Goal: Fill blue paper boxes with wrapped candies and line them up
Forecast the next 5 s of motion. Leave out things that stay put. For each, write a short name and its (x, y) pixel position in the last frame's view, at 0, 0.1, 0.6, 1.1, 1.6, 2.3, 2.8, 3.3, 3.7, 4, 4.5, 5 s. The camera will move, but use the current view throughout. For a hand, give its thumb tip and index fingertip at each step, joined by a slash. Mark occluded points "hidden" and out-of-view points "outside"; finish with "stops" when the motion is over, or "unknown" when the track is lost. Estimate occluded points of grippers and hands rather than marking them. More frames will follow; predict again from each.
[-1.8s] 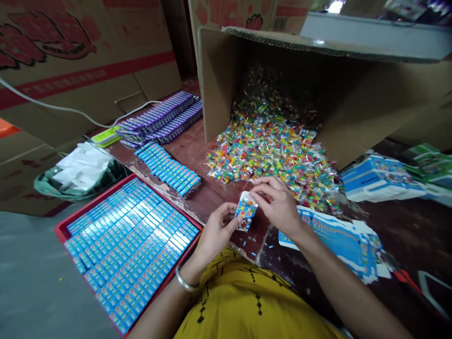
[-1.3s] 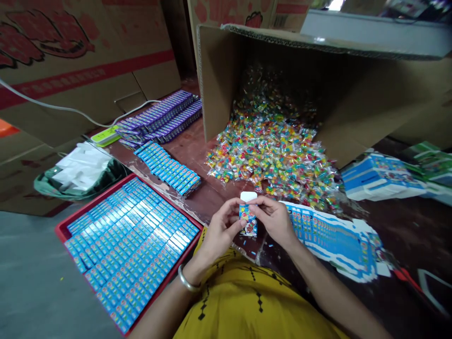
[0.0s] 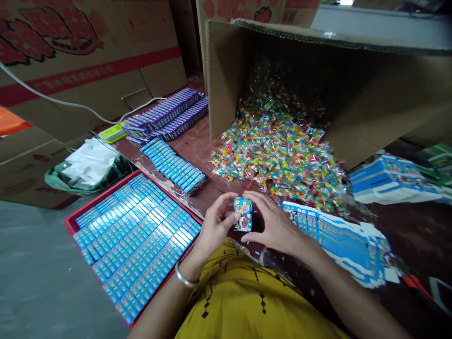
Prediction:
small blue paper box: (243, 214) (243, 213) (201, 187) stops
small blue paper box: hidden hidden hidden (293, 223) (297, 220) (268, 227) (257, 212) (258, 215) (257, 218) (254, 221) (252, 225) (244, 220)
left hand: (243, 214)/(240, 197) (243, 212)/(237, 195) (202, 191)/(200, 189) (281, 238)/(269, 219) (289, 239)/(282, 218) (272, 231)/(280, 217) (259, 212)/(258, 208) (256, 216)/(256, 199) (255, 216)/(249, 202) (253, 217)/(245, 205) (252, 221)/(253, 201) (239, 209)/(230, 207)
right hand: (244, 234)/(243, 196) (244, 229)/(243, 195) (257, 216)/(260, 187) (303, 202)/(298, 203) (298, 199)/(301, 203) (273, 222)/(272, 214) (264, 210)/(270, 222) (262, 207)/(260, 197) (262, 203)/(265, 199) (257, 205)/(260, 205) (257, 204)/(259, 210) (281, 195)/(279, 192)

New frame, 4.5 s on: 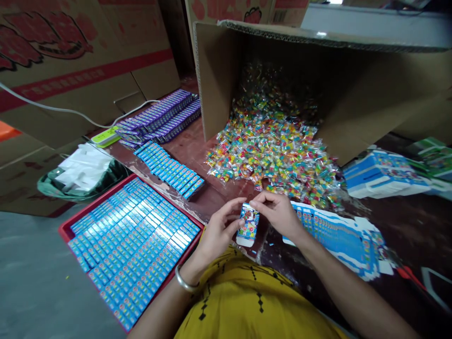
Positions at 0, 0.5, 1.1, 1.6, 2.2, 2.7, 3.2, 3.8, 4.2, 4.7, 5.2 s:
small blue paper box: (247, 224) (240, 220) (238, 206) (247, 208) (248, 208) (248, 208) (247, 209) (250, 216) (248, 218) (245, 218) (219, 201)
wrapped candy: hidden (279, 190) (272, 181) (251, 191) hidden hidden hidden hidden hidden hidden hidden
left hand: (247, 221)/(247, 201) (234, 209)/(225, 207) (242, 215)/(240, 203) (247, 215)/(249, 207) (247, 219)/(249, 206) (245, 218)/(248, 207) (247, 217)/(240, 195) (253, 221)/(244, 203) (249, 222)/(239, 201) (246, 221)/(242, 200) (220, 205)/(218, 203)
right hand: (252, 204)/(254, 209) (277, 194)/(274, 190) (272, 187)/(268, 176) (257, 195)/(250, 192) (257, 192)/(255, 187) (262, 189)/(259, 188) (256, 195)/(248, 190) (253, 204)/(255, 201) (247, 204)/(251, 202) (247, 216)/(246, 204) (245, 226)/(248, 189)

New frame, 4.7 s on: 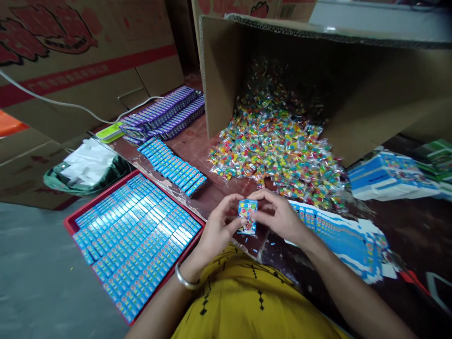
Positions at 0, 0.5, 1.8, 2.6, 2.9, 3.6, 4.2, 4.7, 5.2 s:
small blue paper box: (247, 217) (220, 199) (202, 189) stops
small blue paper box: hidden hidden (290, 208) (255, 225) (253, 207) (254, 215) (250, 223) (251, 225) (246, 219)
left hand: (248, 220)/(245, 199) (222, 203)/(220, 201) (295, 229)/(283, 197) (262, 228)/(266, 227) (252, 206)/(253, 204) (255, 217)/(250, 194) (252, 219)/(240, 204) (253, 223)/(248, 200) (243, 213)/(230, 209)
right hand: (250, 215)/(248, 203) (247, 225)/(250, 188) (293, 198)/(299, 202) (265, 241)/(262, 236) (260, 212)/(260, 209) (259, 206)/(257, 195) (251, 204)/(255, 205) (254, 202)/(258, 207) (271, 200)/(270, 194)

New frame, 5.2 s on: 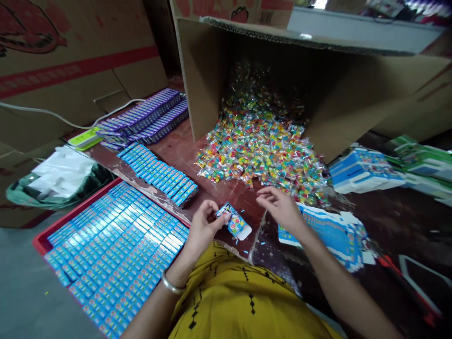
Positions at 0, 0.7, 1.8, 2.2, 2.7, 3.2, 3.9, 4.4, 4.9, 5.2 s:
small blue paper box: (234, 221) (229, 209) (238, 216) (239, 220) (240, 220) (237, 219) (194, 195) stops
small blue paper box: hidden hidden hidden hidden hidden hidden (286, 223) (286, 219) (275, 206) (252, 213)
left hand: (231, 216)/(218, 212) (225, 211)/(228, 209) (240, 220)/(234, 202) (240, 221)/(230, 205) (239, 223)/(234, 202) (237, 220)/(231, 203) (196, 197)/(188, 189) (287, 239)/(279, 219) (278, 224)/(267, 199) (261, 216)/(263, 201)
right hand: (258, 200)/(257, 194) (260, 192)/(264, 192) (244, 210)/(242, 198) (243, 205)/(248, 199) (239, 204)/(244, 205) (239, 214)/(238, 207) (284, 203)/(282, 197) (286, 201)/(283, 200) (278, 194)/(280, 198) (264, 212)/(257, 199)

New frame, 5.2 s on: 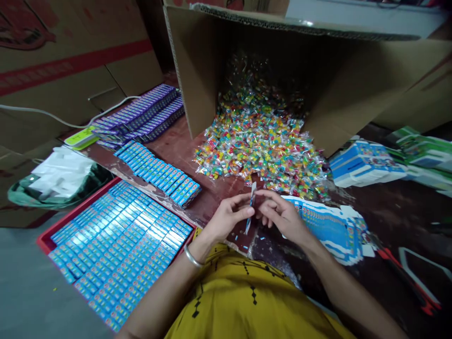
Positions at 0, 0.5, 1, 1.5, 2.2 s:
small blue paper box: (251, 209) (243, 207) (243, 214) (239, 221) (239, 223)
left hand: (259, 212)/(261, 196) (243, 205)/(244, 203) (242, 212)/(242, 199) (238, 213)/(232, 203) (239, 219)/(234, 199)
right hand: (262, 207)/(256, 195) (249, 205)/(253, 211) (247, 204)/(247, 198) (244, 202)/(248, 202) (239, 201)/(246, 206)

